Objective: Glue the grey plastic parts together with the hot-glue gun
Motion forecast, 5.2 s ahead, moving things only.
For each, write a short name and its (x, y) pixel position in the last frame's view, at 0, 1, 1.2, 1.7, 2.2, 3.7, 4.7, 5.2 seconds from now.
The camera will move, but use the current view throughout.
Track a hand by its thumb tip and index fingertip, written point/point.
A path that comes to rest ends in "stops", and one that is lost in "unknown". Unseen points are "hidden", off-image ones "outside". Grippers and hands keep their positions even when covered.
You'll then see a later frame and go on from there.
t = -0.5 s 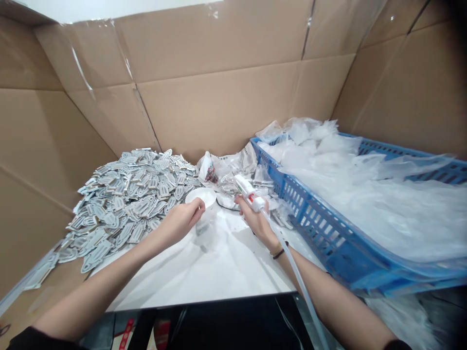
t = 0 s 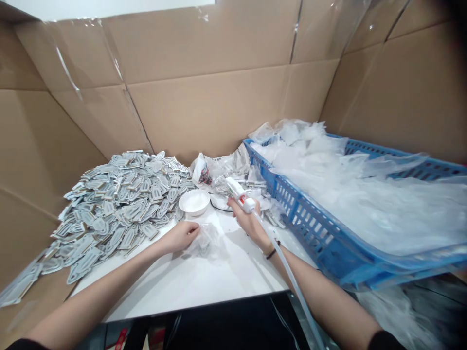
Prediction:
grey pointed plastic part: (207, 249) (194, 228) (194, 228) (194, 228) (199, 242) stops
grey pointed plastic part: hidden hidden hidden hidden (187, 217) (200, 227) stops
clear plastic bag: (209, 241) (334, 192) (425, 112) (379, 138) hidden hidden hidden hidden
left hand: (202, 229)/(193, 239) (326, 144)/(317, 157) (341, 113)/(343, 119) (214, 205)/(212, 208) (201, 242)/(199, 237) (200, 232)/(200, 229) (196, 200)/(197, 202) (192, 198)/(193, 202)

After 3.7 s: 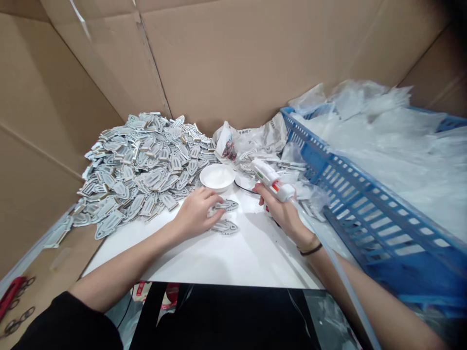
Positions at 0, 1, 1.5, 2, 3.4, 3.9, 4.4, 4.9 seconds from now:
left hand: (223, 211)/(222, 207) (219, 174)/(219, 177) (214, 172)/(215, 176) (217, 173)/(214, 174) (220, 199)/(216, 205) (221, 199)/(214, 207) (224, 202)/(215, 207) (221, 209)/(226, 217)

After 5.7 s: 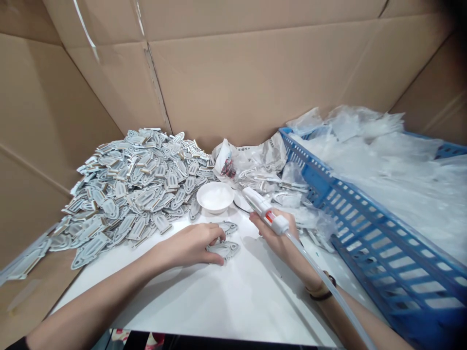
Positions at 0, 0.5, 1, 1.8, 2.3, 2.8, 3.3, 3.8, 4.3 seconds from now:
white hot-glue gun: (265, 210) (269, 208) (267, 210) (270, 218) (252, 232) (253, 232) (265, 217) (268, 216) (257, 229)
grey pointed plastic part: (223, 250) (228, 222) (217, 219) (212, 213) stops
left hand: (224, 263)/(224, 245) (230, 225)/(224, 228) (227, 220)/(221, 221) (220, 212)/(218, 215) (219, 214)/(218, 218) (221, 216)/(220, 219) (220, 221)/(218, 223) (217, 213)/(213, 216) (216, 212)/(213, 218)
right hand: (252, 213)/(261, 228) (254, 210)/(258, 222) (251, 214)/(260, 229) (246, 223)/(247, 231) (240, 237)/(248, 250) (242, 236)/(253, 251) (246, 224)/(250, 232) (248, 222)/(250, 228) (240, 233)/(254, 248)

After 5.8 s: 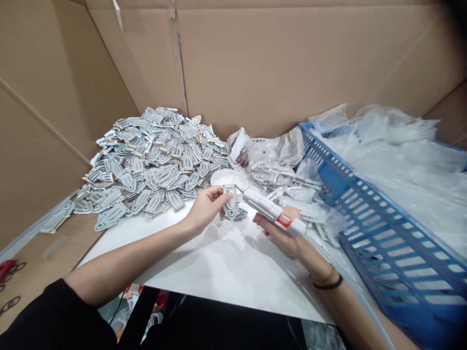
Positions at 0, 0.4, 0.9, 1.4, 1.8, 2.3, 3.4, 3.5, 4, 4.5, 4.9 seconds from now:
white hot-glue gun: (274, 213) (278, 210) (278, 205) (285, 199) (288, 198) (286, 198) (263, 214) (263, 213) (266, 214) (267, 211) (269, 210)
grey pointed plastic part: (230, 199) (229, 200) (178, 123) hidden hidden hidden hidden hidden hidden hidden hidden
grey pointed plastic part: (237, 215) (237, 215) (237, 215) (237, 215) (237, 215) (243, 214) (230, 195) (230, 195) (232, 196) stops
left hand: (233, 195)/(229, 203) (232, 198)/(227, 204) (174, 121)/(173, 125) (204, 152)/(206, 155) (227, 182)/(229, 180) (239, 202)/(238, 206) (239, 203)/(230, 201) (240, 204)/(231, 201) (242, 205)/(234, 203) (241, 202)/(231, 202) (238, 202)/(232, 202)
right hand: (257, 216)/(265, 230) (259, 213)/(259, 220) (261, 209)/(261, 216) (266, 203)/(266, 211) (269, 199)/(272, 214) (270, 199)/(268, 208) (252, 219)/(266, 232) (253, 219)/(267, 232) (255, 219)/(269, 233) (254, 217)/(266, 231) (255, 215)/(264, 230)

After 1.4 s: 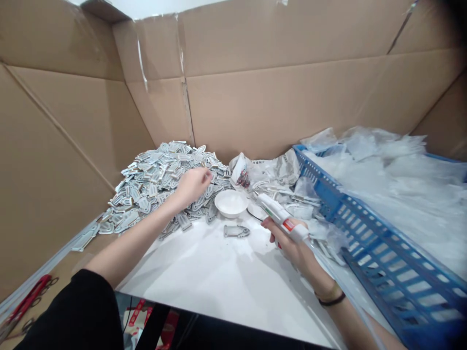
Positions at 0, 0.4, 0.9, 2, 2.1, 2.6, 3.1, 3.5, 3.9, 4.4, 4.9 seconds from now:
white hot-glue gun: (280, 216) (284, 215) (282, 216) (262, 230) (262, 230) (264, 230) (266, 228) (268, 228) (276, 222) (264, 231) (265, 231)
grey pointed plastic part: (236, 231) (236, 231) (242, 231) (229, 213) (229, 213) (230, 214) (232, 213) (232, 212) (233, 211) (227, 219) (228, 219)
left hand: (208, 177)/(210, 179) (231, 202)/(232, 200) (240, 220)/(240, 224) (239, 220)/(233, 219) (239, 221)/(233, 220) (241, 223)/(235, 221) (239, 219)/(233, 220) (237, 219)/(233, 220) (232, 220)/(231, 219) (232, 215)/(227, 217) (234, 216)/(227, 217)
right hand: (263, 220)/(265, 228) (266, 217)/(271, 231) (266, 217)/(267, 226) (252, 235)/(265, 248) (252, 235)/(266, 248) (254, 236)/(269, 249) (254, 234)/(266, 248) (255, 232)/(265, 247) (260, 230)/(258, 234) (253, 237)/(262, 249) (255, 236)/(265, 251)

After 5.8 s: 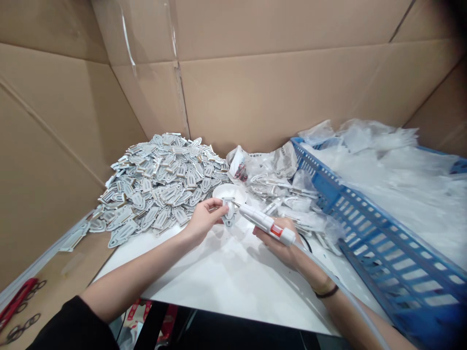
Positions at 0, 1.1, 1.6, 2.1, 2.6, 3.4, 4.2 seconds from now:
white hot-glue gun: (266, 224) hidden (290, 209) (295, 208) (297, 205) (314, 184) (298, 203)
clear plastic bag: hidden hidden hidden hidden hidden (261, 210) (262, 236)
grey pointed plastic part: hidden hidden hidden hidden hidden (256, 211) (268, 236)
left hand: (232, 208)/(226, 209) (196, 169)/(196, 169) (225, 163)/(221, 166) (270, 182)/(269, 185) (267, 182)/(268, 184) (251, 199)/(248, 201) (250, 219)/(251, 221)

